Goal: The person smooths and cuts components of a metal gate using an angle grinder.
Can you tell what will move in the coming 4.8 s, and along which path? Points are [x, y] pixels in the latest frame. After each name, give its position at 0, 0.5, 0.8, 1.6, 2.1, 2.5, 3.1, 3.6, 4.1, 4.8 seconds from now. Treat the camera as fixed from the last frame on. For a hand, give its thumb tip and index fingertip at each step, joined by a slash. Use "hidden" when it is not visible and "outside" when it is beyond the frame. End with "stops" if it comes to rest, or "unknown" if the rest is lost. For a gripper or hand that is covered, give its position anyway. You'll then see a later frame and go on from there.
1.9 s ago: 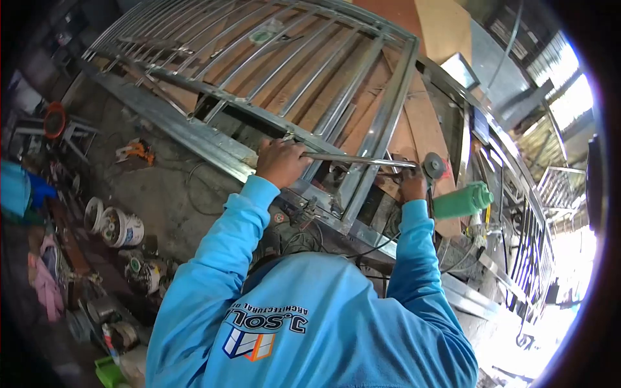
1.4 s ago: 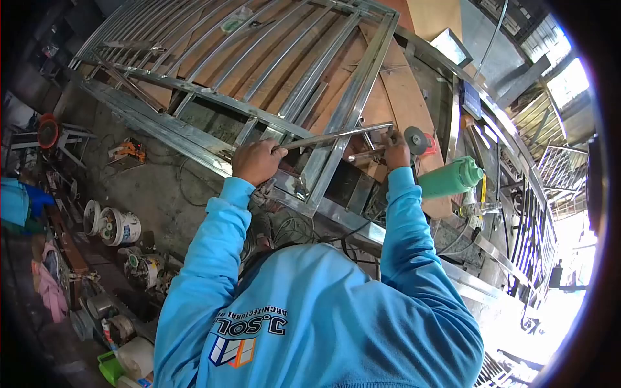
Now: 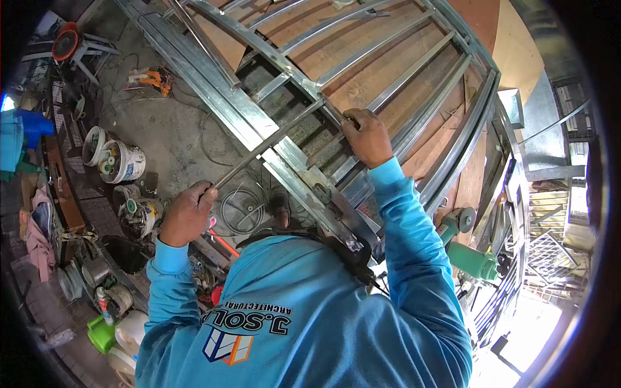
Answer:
J-shaped metal rod handle: [270, 142] [286, 138] [286, 134] [290, 133] [289, 133] [289, 132] [292, 132] [294, 129] [298, 131] [299, 130]
left hand: [214, 189]/[209, 190] [242, 187]/[238, 185] [262, 163]/[255, 161] [265, 160]/[257, 166] [263, 161]/[255, 169] [258, 164]/[255, 178] [258, 163]/[256, 175] [260, 161]/[257, 174] [263, 157]/[262, 174] [263, 156]/[261, 172]
right hand: [344, 122]/[347, 113] [351, 121]/[351, 114] [351, 122]/[351, 117] [353, 127]/[354, 119] [354, 128]/[356, 120] [357, 129]/[357, 122] [359, 130]/[359, 122] [360, 129]/[360, 121] [358, 130]/[360, 124] [361, 132]/[361, 127]

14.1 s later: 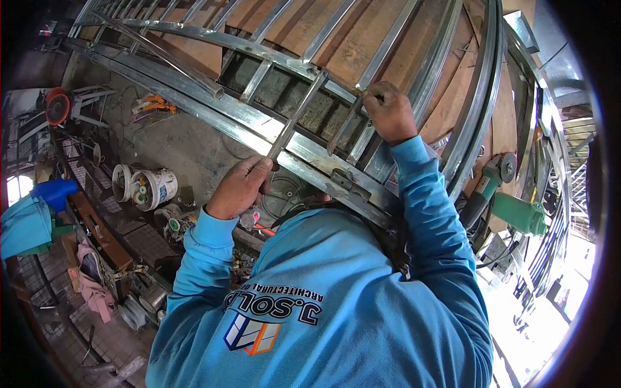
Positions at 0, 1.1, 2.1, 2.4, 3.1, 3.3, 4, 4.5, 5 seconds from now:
J-shaped metal rod handle: [292, 122] [290, 124] [291, 125] [291, 126] [291, 124] [291, 126] [287, 130] [344, 55] [348, 51]
left hand: [269, 160]/[270, 174] [269, 161]/[272, 174] [269, 162]/[271, 175] [269, 163]/[270, 176] [269, 162]/[270, 176] [269, 166]/[266, 169] [265, 175]/[262, 177] [328, 83]/[319, 74] [338, 70]/[323, 64]
right hand: [367, 97]/[366, 94] [368, 95]/[367, 93] [365, 95]/[367, 92] [365, 94]/[368, 93] [366, 94]/[368, 93] [366, 94]/[369, 93] [366, 93]/[370, 93] [421, 29]/[417, 27] [420, 26]/[413, 29]

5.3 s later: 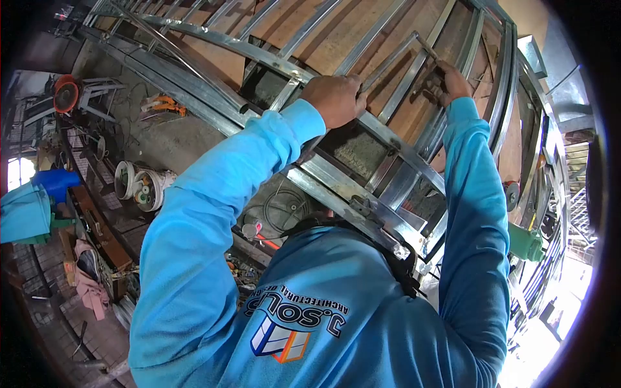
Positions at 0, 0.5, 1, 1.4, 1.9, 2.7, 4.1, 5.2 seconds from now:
J-shaped metal rod handle: [373, 77] [342, 95] [304, 144] [332, 156] hidden [504, 270] [347, 325] [258, 128]
left hand: [364, 97]/[347, 90] [322, 128]/[311, 117] [277, 193]/[270, 183] [297, 214]/[292, 217] [464, 334]/[458, 317] unknown
right hand: [438, 58]/[431, 61] [435, 64]/[430, 64] [378, 119]/[381, 115] [433, 131]/[421, 126] [463, 349]/[465, 315] [464, 332]/[460, 322] [394, 333]/[401, 322] [364, 148]/[367, 123]

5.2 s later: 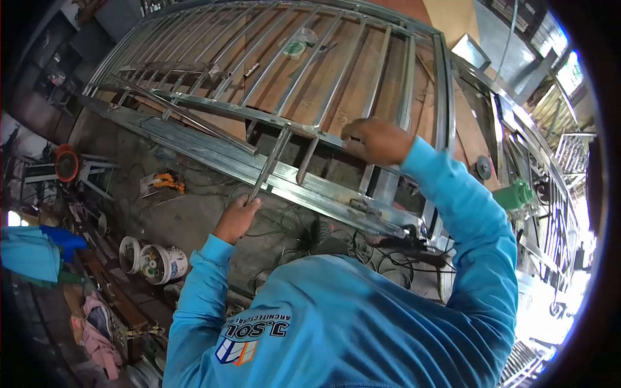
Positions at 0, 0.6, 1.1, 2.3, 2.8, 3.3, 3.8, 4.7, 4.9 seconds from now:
left hand: [257, 199]/[256, 210] [247, 191]/[247, 197] [249, 185]/[251, 188] [248, 183]/[259, 193] [247, 189]/[260, 202] [245, 190]/[251, 207] [249, 192]/[251, 208] [247, 190]/[252, 202] [240, 187]/[248, 198]
right hand: [345, 147]/[343, 135] [312, 127]/[306, 121] [318, 130]/[311, 122] [320, 127]/[311, 118] [321, 124]/[317, 116] [256, 185]/[250, 173] [261, 193]/[250, 182] [334, 114]/[336, 107] [328, 101]/[332, 101]

